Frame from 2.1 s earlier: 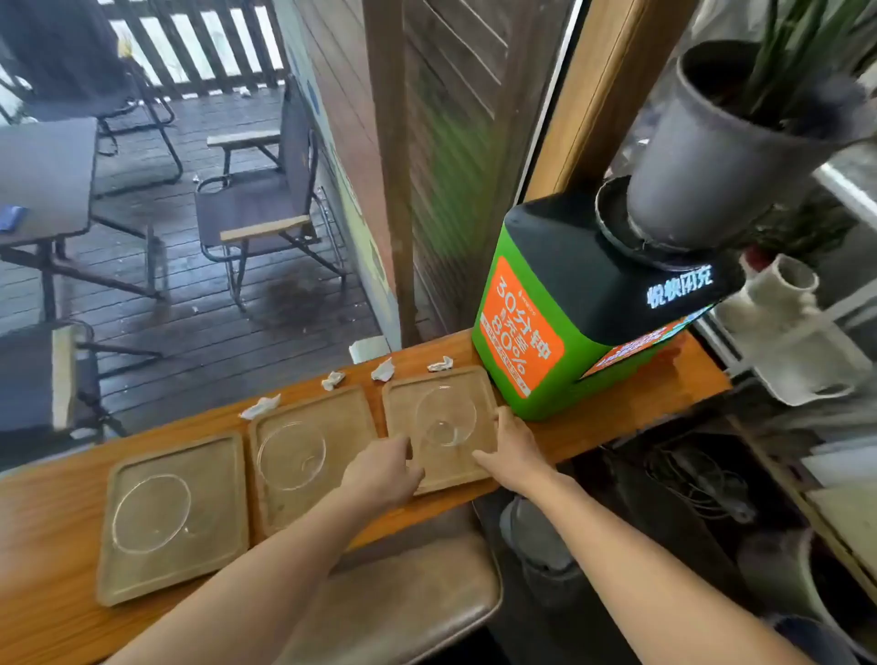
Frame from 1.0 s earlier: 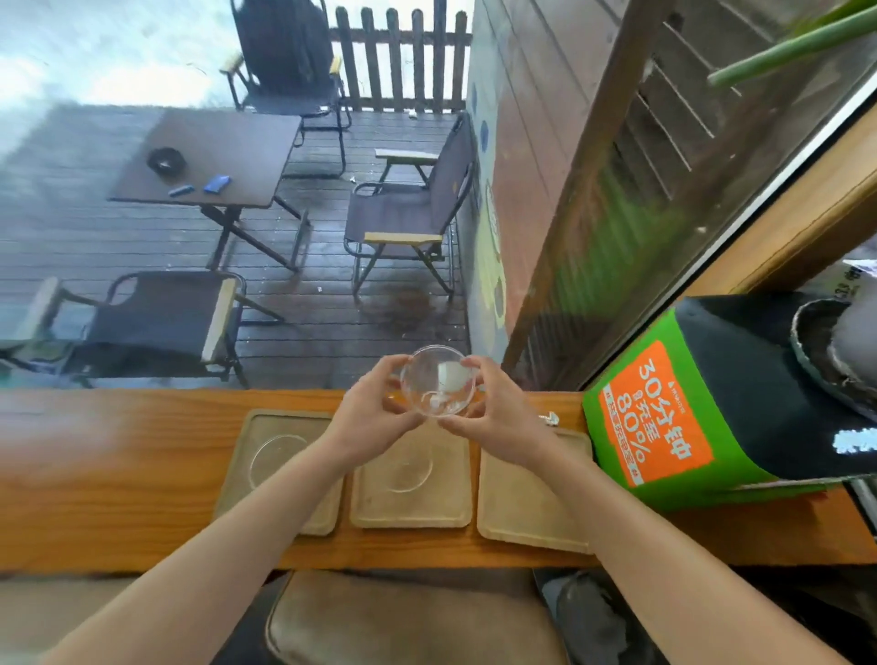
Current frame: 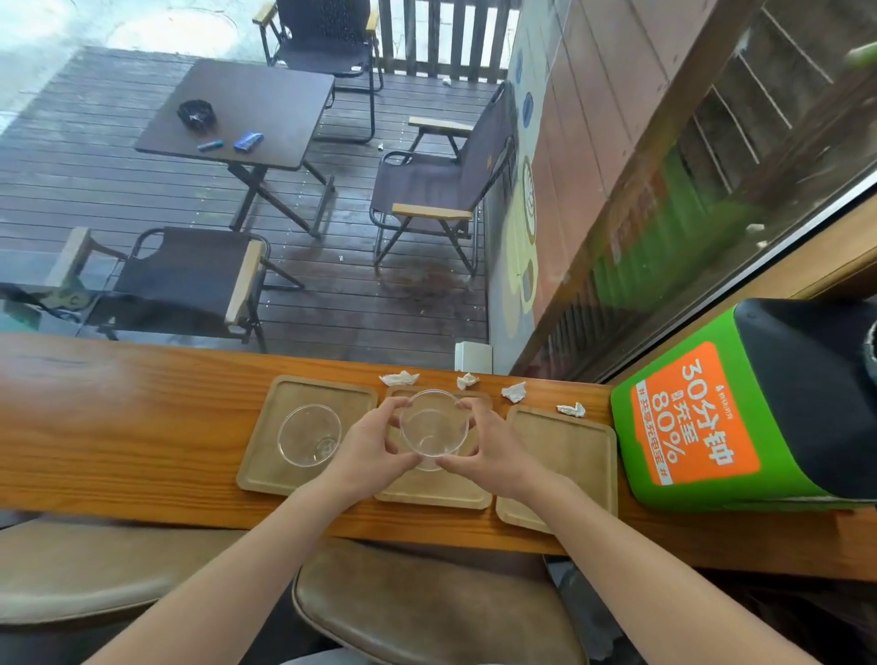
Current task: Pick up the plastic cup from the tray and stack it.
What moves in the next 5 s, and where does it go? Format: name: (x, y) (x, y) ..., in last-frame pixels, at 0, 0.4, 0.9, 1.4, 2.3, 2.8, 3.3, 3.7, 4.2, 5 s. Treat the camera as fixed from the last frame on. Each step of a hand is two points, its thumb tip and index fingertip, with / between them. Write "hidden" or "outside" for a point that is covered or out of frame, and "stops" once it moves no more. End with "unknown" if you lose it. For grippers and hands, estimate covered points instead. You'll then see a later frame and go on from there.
clear plastic cup: (433, 424) (434, 435) (429, 444) (428, 445) (428, 447) (428, 447) (428, 447) (428, 447) (428, 447) hidden
clear plastic cup: (311, 436) (311, 436) (311, 436) (311, 436) (311, 436) (311, 436) (308, 426) (329, 370) (426, 387) (426, 436)
left hand: (426, 453)/(414, 396) (425, 457)/(408, 403) (420, 469)/(407, 414) (418, 473)/(403, 417) (332, 502)/(328, 492) (289, 475)/(273, 435) (296, 456)/(289, 402) (316, 405)/(309, 346) (413, 420)/(407, 355) (416, 459)/(408, 400)
right hand: (431, 456)/(452, 399) (433, 465)/(450, 409) (431, 475)/(445, 419) (429, 475)/(448, 415) (324, 483)/(334, 430) (320, 472)/(352, 415) (304, 454)/(325, 403) (322, 405)/(347, 351) (414, 424)/(445, 370) (418, 465)/(447, 410)

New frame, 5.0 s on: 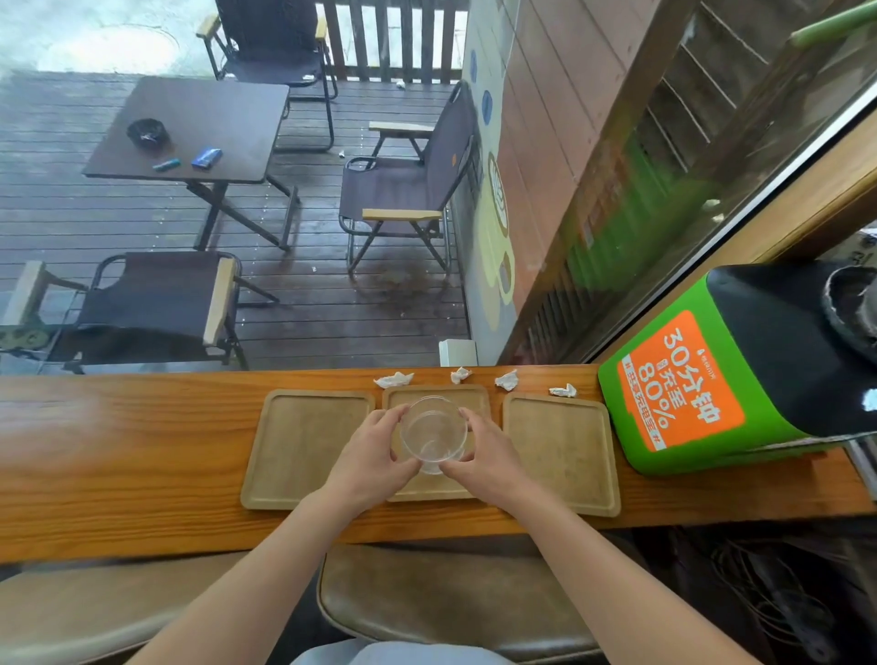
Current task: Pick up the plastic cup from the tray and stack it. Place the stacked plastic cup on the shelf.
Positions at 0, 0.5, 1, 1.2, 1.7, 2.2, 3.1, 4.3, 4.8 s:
clear plastic cup: (433, 431) (433, 438) (431, 439) (432, 441) (431, 441) (443, 439) (640, 604) outside outside
left hand: (426, 454)/(411, 398) (435, 463)/(413, 410) (431, 467)/(413, 415) (427, 473)/(412, 420) (402, 475)/(390, 423) (439, 468)/(424, 421) (616, 646)/(626, 554) outside outside
right hand: (429, 460)/(450, 403) (432, 466)/(450, 413) (432, 470)/(437, 425) (438, 475)/(442, 424) (454, 479)/(463, 423) (445, 468)/(459, 418) (644, 658)/(684, 598) outside outside

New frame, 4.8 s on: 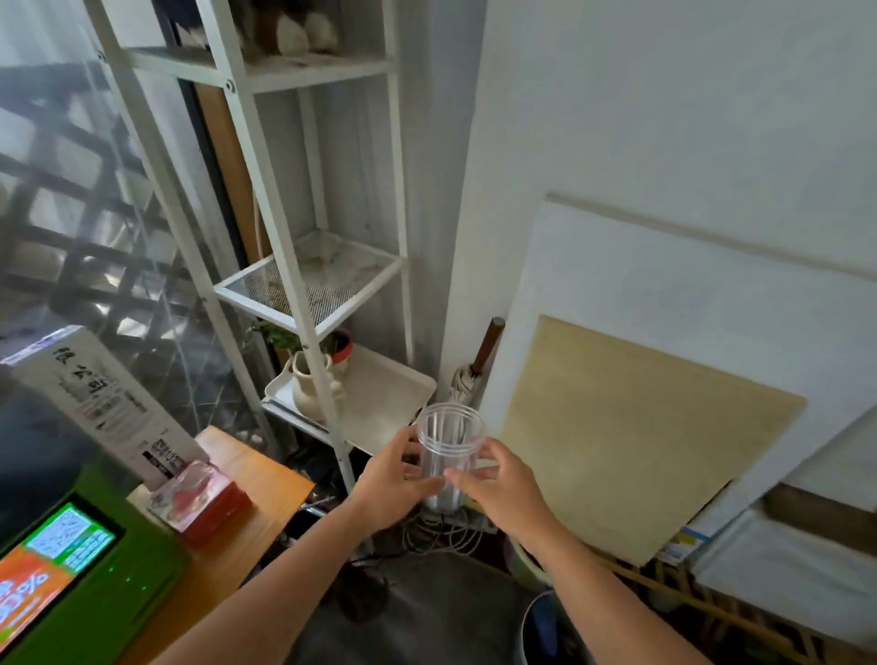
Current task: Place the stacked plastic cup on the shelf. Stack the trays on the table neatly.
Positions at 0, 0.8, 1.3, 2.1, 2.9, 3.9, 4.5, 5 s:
clear plastic cup: (448, 454) (422, 342) (394, 364) (387, 384) (388, 377) hidden hidden hidden
left hand: (448, 480)/(430, 428) (427, 360)/(403, 342) (399, 377)/(379, 356) (390, 402)/(369, 384) (388, 405)/(374, 400) outside outside outside
right hand: (443, 470)/(460, 440) (422, 345)/(426, 334) (393, 378)/(401, 362) (391, 398)/(395, 378) (402, 396)/(407, 392) outside outside outside

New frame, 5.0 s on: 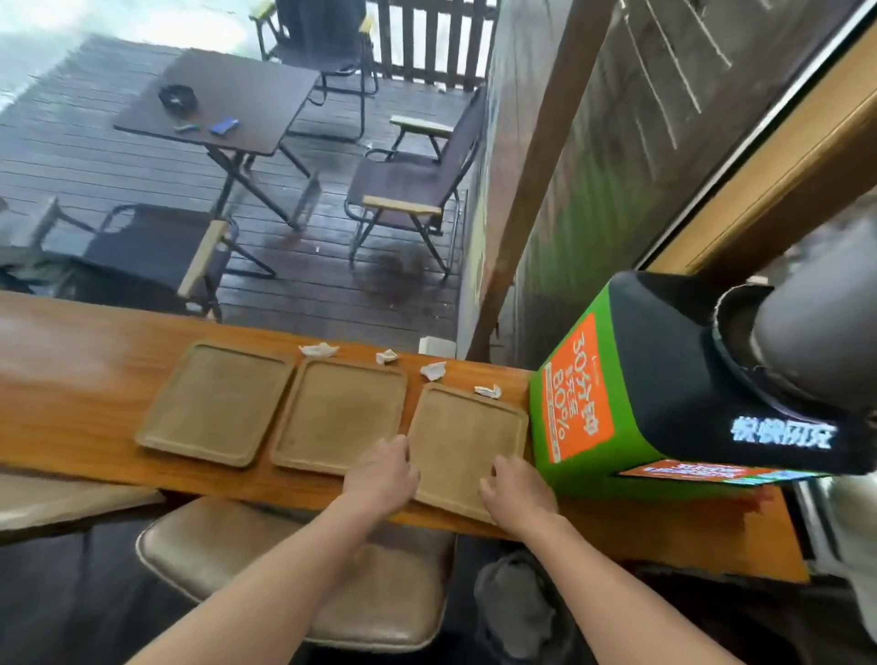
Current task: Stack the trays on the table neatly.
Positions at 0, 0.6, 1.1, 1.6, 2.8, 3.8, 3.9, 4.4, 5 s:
square wooden tray: (465, 450) (466, 450) (456, 467) (452, 480) (344, 407) (346, 414) (346, 415) (354, 412) (354, 412)
left hand: (417, 458)/(411, 461) (429, 442)/(416, 449) (423, 459)/(391, 450) (404, 470)/(386, 469) (286, 394)/(283, 398) (282, 430)/(281, 418) (281, 425)/(281, 417) (204, 396)/(206, 394) (165, 404)/(159, 394)
right hand: (481, 474)/(492, 476) (492, 477)/(526, 467) (487, 481)/(517, 493) (492, 492)/(513, 497) (384, 412)/(396, 422) (370, 441)/(395, 444) (368, 438)/(398, 437) (257, 408)/(278, 401) (238, 407)/(269, 404)

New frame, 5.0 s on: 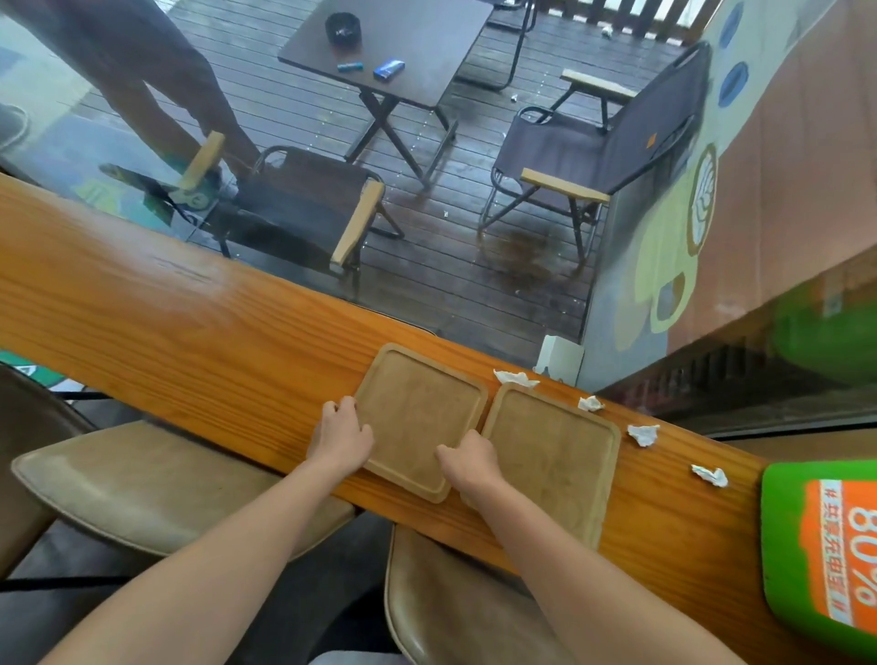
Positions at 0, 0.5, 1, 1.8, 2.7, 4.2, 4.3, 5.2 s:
square wooden tray: (414, 420) (413, 418) (384, 434) (439, 418) (565, 469) (545, 464) stops
left hand: (366, 421)/(354, 403) (360, 424)/(341, 407) (345, 425)/(303, 436) (396, 398)/(376, 417) (531, 437)/(505, 447) (516, 449)/(485, 461) (515, 449)/(484, 461) (510, 451)/(474, 459)
right hand: (443, 445)/(464, 439) (421, 437)/(474, 439) (409, 437)/(432, 449) (483, 419)/(498, 438) (621, 482)/(618, 500) (589, 479)/(616, 488) (587, 480)/(614, 487) (585, 492)/(608, 487)

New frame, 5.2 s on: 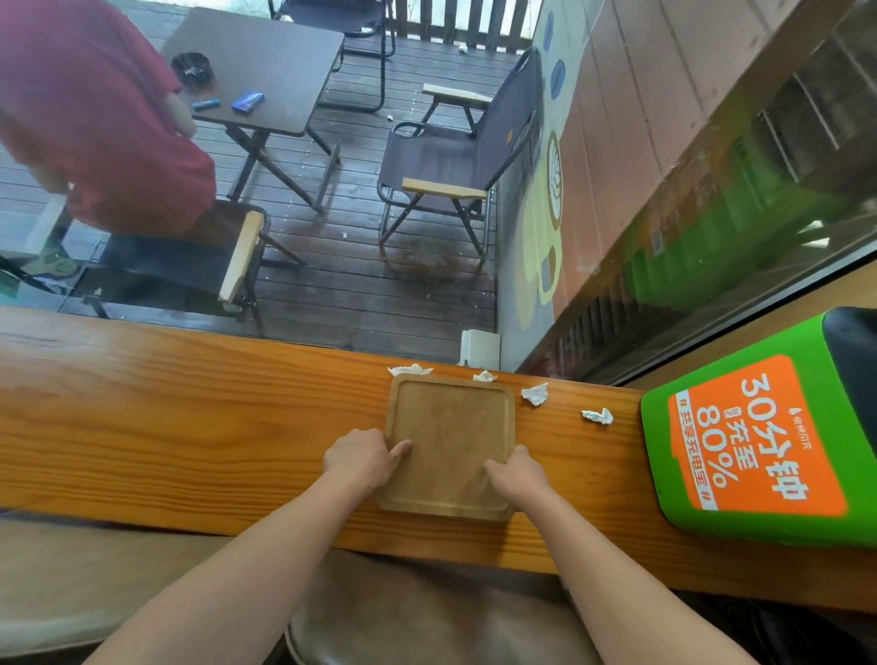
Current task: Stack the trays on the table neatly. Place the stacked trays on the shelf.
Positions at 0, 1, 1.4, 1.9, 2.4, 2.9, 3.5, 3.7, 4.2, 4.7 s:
square wooden tray: (448, 446) (444, 453) (454, 468) (589, 483) outside outside outside outside outside outside
left hand: (412, 441)/(381, 458) (397, 414)/(383, 444) (411, 424)/(411, 455) (547, 413)/(523, 423) outside outside outside outside outside outside
right hand: (489, 460)/(513, 451) (486, 440)/(501, 465) (491, 460)/(502, 482) (650, 508)/(644, 515) outside outside outside outside outside outside

